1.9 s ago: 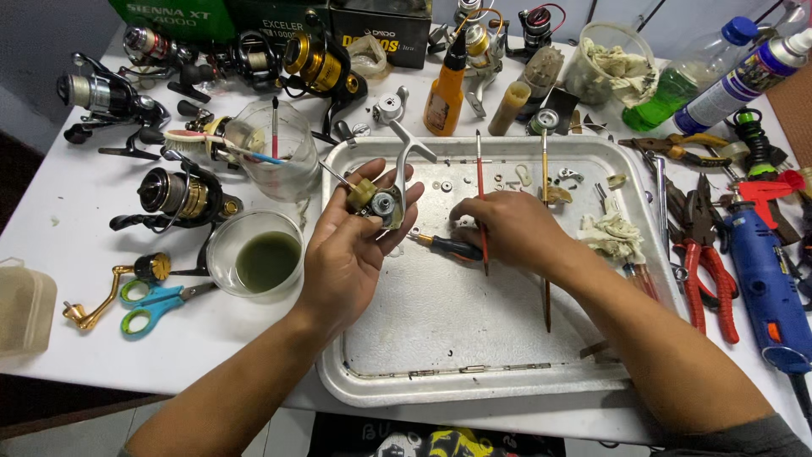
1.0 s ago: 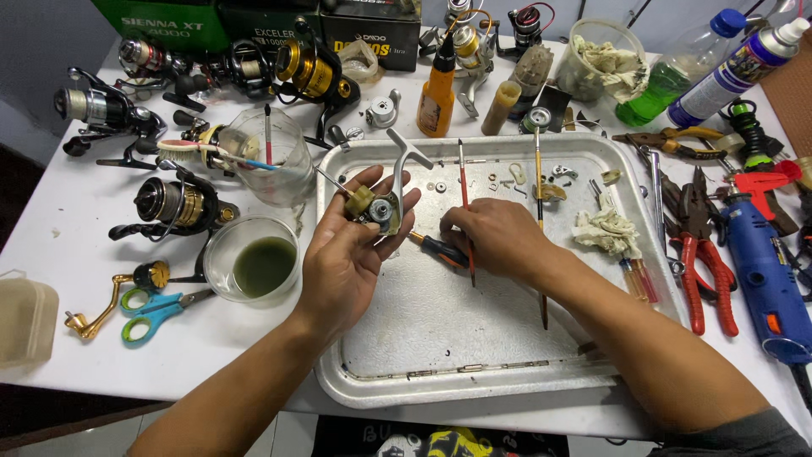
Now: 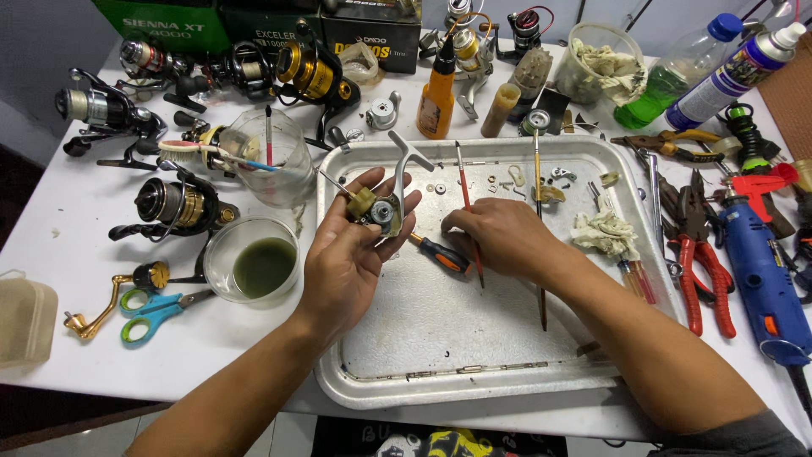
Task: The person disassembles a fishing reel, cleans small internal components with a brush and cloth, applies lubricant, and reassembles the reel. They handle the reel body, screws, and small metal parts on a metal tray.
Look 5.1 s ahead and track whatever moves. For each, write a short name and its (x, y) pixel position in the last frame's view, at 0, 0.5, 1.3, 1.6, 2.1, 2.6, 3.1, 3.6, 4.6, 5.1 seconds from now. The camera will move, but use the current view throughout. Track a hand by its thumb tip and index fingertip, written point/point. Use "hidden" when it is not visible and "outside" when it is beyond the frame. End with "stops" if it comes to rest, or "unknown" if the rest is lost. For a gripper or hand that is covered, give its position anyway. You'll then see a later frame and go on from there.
silver fishing reel body: (383, 208) (383, 208) (385, 210) (397, 217) (408, 227) (410, 225) (413, 228) stops
red-handled paintbrush: (468, 213) (461, 214) (464, 214) (490, 200) (463, 212) (467, 209) (476, 203) (473, 204) (554, 183) (531, 189)
left hand: (377, 234)/(380, 175) (378, 234)/(379, 176) (379, 232)/(382, 176) (390, 239)/(392, 182) (410, 241)/(403, 190) (413, 238)/(409, 191) (416, 240)/(414, 190) (414, 244)/(412, 193) (415, 251)/(415, 197) (420, 248)/(416, 199)
right hand: (456, 237)/(450, 231) (452, 239)/(452, 234) (454, 236)/(454, 231) (455, 228)/(452, 217) (419, 236)/(420, 225) (423, 233)/(424, 224) (430, 232)/(429, 220) (427, 227)/(425, 217) (510, 187)/(473, 193) (487, 196)/(458, 216)

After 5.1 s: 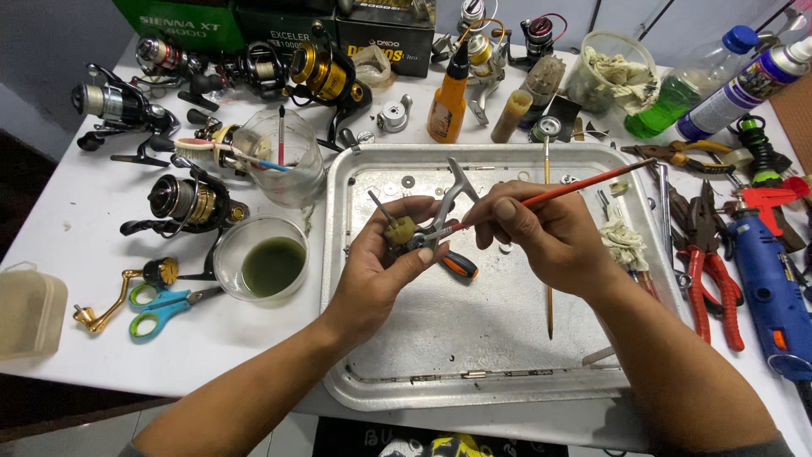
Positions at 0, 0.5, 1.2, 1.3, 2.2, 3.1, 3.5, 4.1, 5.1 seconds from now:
silver fishing reel body: (419, 236) (413, 227) (415, 227) (415, 227) (382, 215) (378, 216) (379, 217) (398, 231) (403, 231)
red-handled paintbrush: (543, 197) (534, 260) (504, 303) (510, 303) (591, 173) (505, 186) (509, 190) stops
brownish reel side cover: (560, 202) (560, 202) (560, 202) (560, 202) (560, 202) (560, 202) (560, 202) (560, 202) (583, 191)
left hand: (428, 252)/(426, 203) (412, 247)/(413, 188) (415, 248)/(413, 189) (416, 248)/(413, 189) (370, 217)/(378, 169) (360, 212)/(373, 166) (363, 211)/(376, 167) (380, 216)/(399, 181) (381, 217)/(416, 188)
right hand: (498, 203)/(468, 221) (472, 250)/(451, 248) (445, 279)/(434, 272) (453, 278)/(439, 272) (594, 168)/(573, 133) (497, 178)/(505, 167) (498, 176)/(511, 163) (631, 142)/(642, 166) (588, 202)/(598, 187)

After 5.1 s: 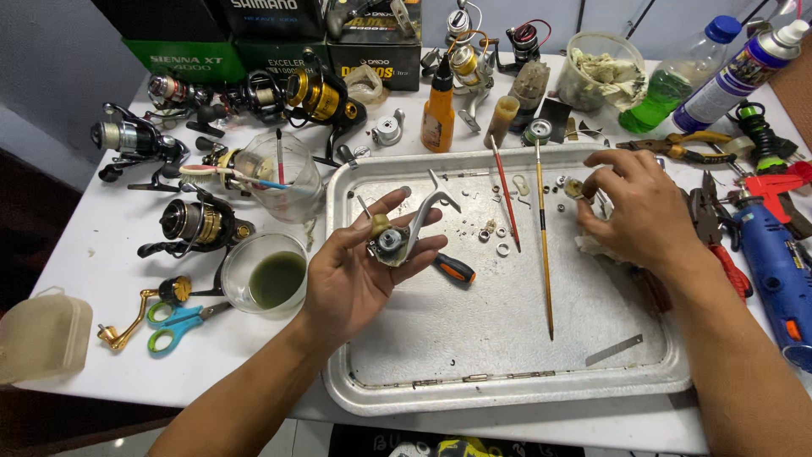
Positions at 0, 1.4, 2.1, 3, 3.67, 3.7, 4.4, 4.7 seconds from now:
silver fishing reel body: (393, 239) (386, 244) (369, 230) (382, 234) (367, 225) stops
black and orange screwdriver: (452, 267) (452, 267) (452, 267) (452, 267) (452, 267) (452, 267) (427, 278) (426, 278)
brownish reel side cover: (575, 189) (506, 282) stops
left hand: (370, 226)/(405, 197) (379, 231)/(386, 192) (351, 213)/(361, 181) (358, 217)/(373, 186) (338, 209)/(357, 177) stops
right hand: (582, 200)/(590, 184) (550, 224)/(556, 215) (539, 187)/(541, 181) (595, 149)/(593, 149) (618, 242)/(625, 237) (616, 242)/(623, 237) (426, 292)/(452, 285) (414, 295)/(448, 276)

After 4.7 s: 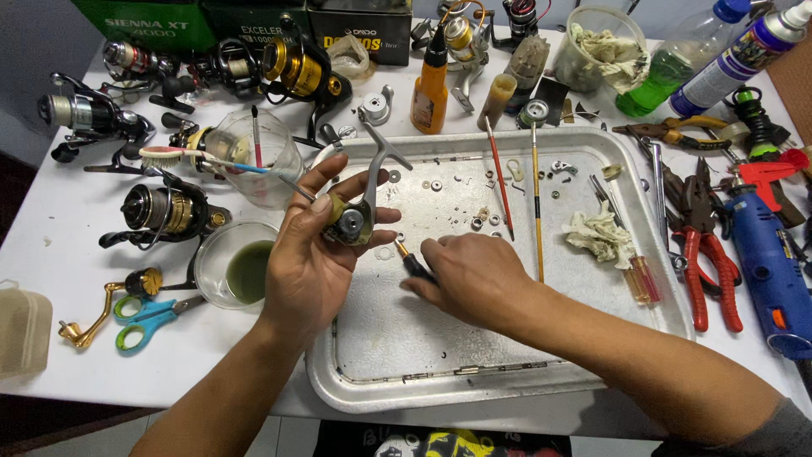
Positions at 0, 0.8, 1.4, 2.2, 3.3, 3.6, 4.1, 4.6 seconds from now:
silver fishing reel body: (354, 220) (355, 222) (370, 225) (378, 231) (376, 231) (376, 231) (379, 232) (382, 232)
left hand: (326, 202)/(343, 163) (330, 203)/(345, 165) (349, 207)/(364, 170) (357, 212)/(373, 173) (356, 209)/(372, 178) (356, 209)/(371, 176) (359, 211)/(376, 177) (364, 210)/(379, 178)
right hand: (404, 286)/(440, 265) (458, 205)/(465, 188) (510, 279)/(506, 264) (516, 259)/(521, 248) (496, 221)/(494, 215) (498, 226)/(504, 213) (525, 247)/(519, 235) (545, 240)/(536, 233)

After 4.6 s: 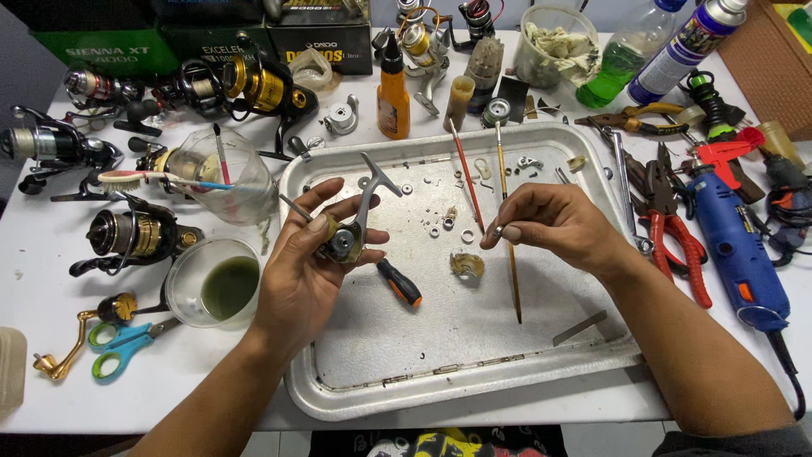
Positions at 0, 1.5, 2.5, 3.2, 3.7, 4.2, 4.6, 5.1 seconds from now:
silver fishing reel body: (345, 240) (345, 242) (345, 241) (362, 254) (381, 321) (387, 338) (383, 323) (379, 327)
small silver bearing ring: (467, 236) (467, 236) (467, 236) (475, 229) (484, 220) (492, 225) (488, 235) (421, 278)
left hand: (323, 220)/(338, 187) (324, 225)/(340, 189) (324, 223)/(342, 188) (360, 240)/(363, 204) (397, 324)/(404, 287) (395, 328)/(405, 295) (408, 297)/(410, 262) (425, 288)/(426, 266)
right hand: (507, 235)/(499, 229) (476, 246)/(465, 230) (492, 235)/(477, 224) (477, 242)/(478, 224) (486, 225)/(488, 212) (499, 224)/(487, 219) (496, 233)/(482, 234) (424, 269)/(415, 278)

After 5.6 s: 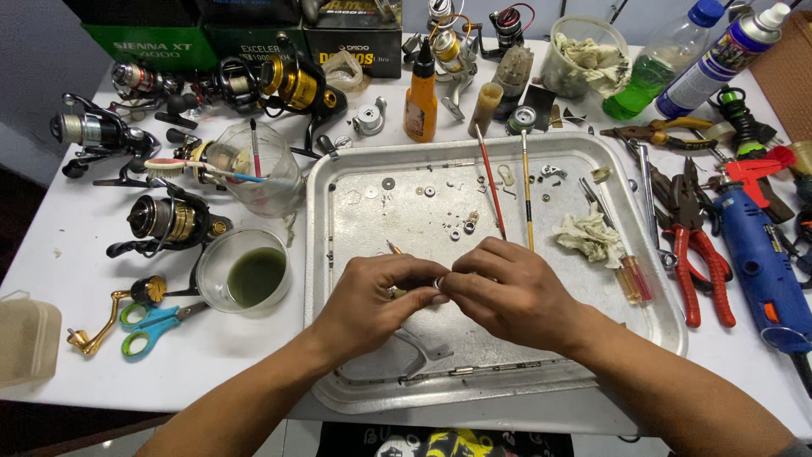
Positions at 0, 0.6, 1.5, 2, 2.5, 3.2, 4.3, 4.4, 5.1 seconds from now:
silver fishing reel body: (396, 328) (393, 318) (387, 316) (391, 318) (393, 310) (392, 309) (392, 329) (393, 329) (399, 334)
crumpled white cloth: (590, 237) (590, 237) (590, 237) (590, 237) (588, 238) (586, 239) (435, 266) (430, 265) (425, 278)
small silver bearing ring: (440, 283) (475, 244) (512, 214) stops
left hand: (443, 293)/(450, 271) (437, 284)/(444, 265) (423, 258)/(430, 264) (423, 279)/(404, 280) (415, 316)/(396, 284) (412, 312)/(398, 275) (437, 292)/(432, 279) (427, 286)/(421, 283) (430, 282)/(410, 301)
right hand: (448, 283)/(440, 283) (481, 251)/(473, 239) (433, 274)/(428, 255) (535, 203)/(543, 194) (534, 212)/(529, 206) (592, 230)/(593, 229) (446, 274)/(450, 271) (445, 273)/(441, 268) (439, 288)/(431, 270)

